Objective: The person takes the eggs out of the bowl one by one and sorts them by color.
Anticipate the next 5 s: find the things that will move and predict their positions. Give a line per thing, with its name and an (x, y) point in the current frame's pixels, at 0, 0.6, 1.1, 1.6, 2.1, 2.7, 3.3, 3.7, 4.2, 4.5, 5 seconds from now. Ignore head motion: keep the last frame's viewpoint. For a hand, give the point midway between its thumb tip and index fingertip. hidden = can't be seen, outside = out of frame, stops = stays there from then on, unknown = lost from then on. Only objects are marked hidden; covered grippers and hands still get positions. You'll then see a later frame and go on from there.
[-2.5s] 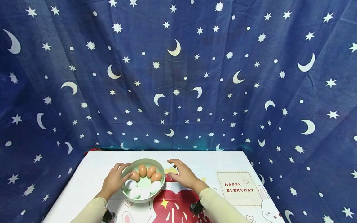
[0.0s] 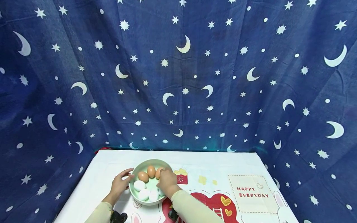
brown egg: hidden (159, 181) (158, 181) (157, 180) (158, 178) (170, 172) (183, 173) (188, 177) (194, 175) stops
right hand: (161, 183) (161, 181) (160, 182) (158, 181) (157, 178) (169, 169) (183, 172) (189, 175) (196, 174) stops

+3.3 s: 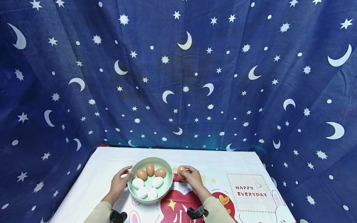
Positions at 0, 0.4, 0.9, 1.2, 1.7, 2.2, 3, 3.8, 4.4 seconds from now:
brown egg: (182, 172) (187, 175) (193, 174) stops
right hand: (182, 170) (188, 174) (194, 173) (197, 172) (197, 172) (196, 172) (198, 166) (168, 159) (159, 166)

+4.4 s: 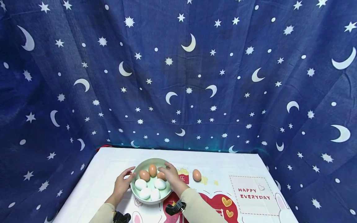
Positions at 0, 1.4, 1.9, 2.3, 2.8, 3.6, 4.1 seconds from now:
right hand: (162, 167) (159, 175) (158, 176) (158, 176) (157, 175) (157, 172) (158, 171)

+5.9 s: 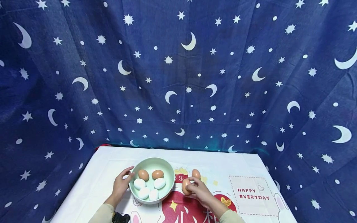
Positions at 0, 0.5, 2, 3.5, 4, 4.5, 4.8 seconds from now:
brown egg: (187, 186) (207, 186) (208, 175) stops
right hand: (187, 186) (209, 184) (211, 174) (213, 171) (201, 160) (168, 163) (159, 167)

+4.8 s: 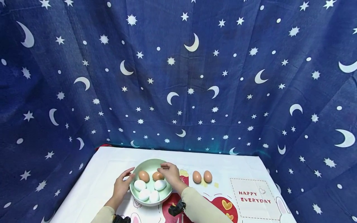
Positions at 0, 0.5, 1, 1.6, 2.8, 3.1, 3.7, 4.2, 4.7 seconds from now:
brown egg: (158, 177) (156, 176) (156, 176) (156, 176) (156, 169) (157, 172) (163, 183) (173, 189) (190, 190)
right hand: (160, 168) (158, 171) (156, 176) (156, 177) (157, 169) (158, 171) (164, 181) (175, 187) (192, 188)

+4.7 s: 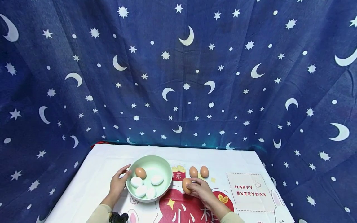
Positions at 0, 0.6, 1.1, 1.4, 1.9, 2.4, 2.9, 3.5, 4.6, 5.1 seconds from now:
brown egg: (187, 186) (212, 177) (216, 169) (217, 170) (215, 171) stops
right hand: (188, 184) (214, 175) (219, 168) (220, 169) (219, 170) (217, 171) (217, 171) (217, 170) (179, 154) (155, 163)

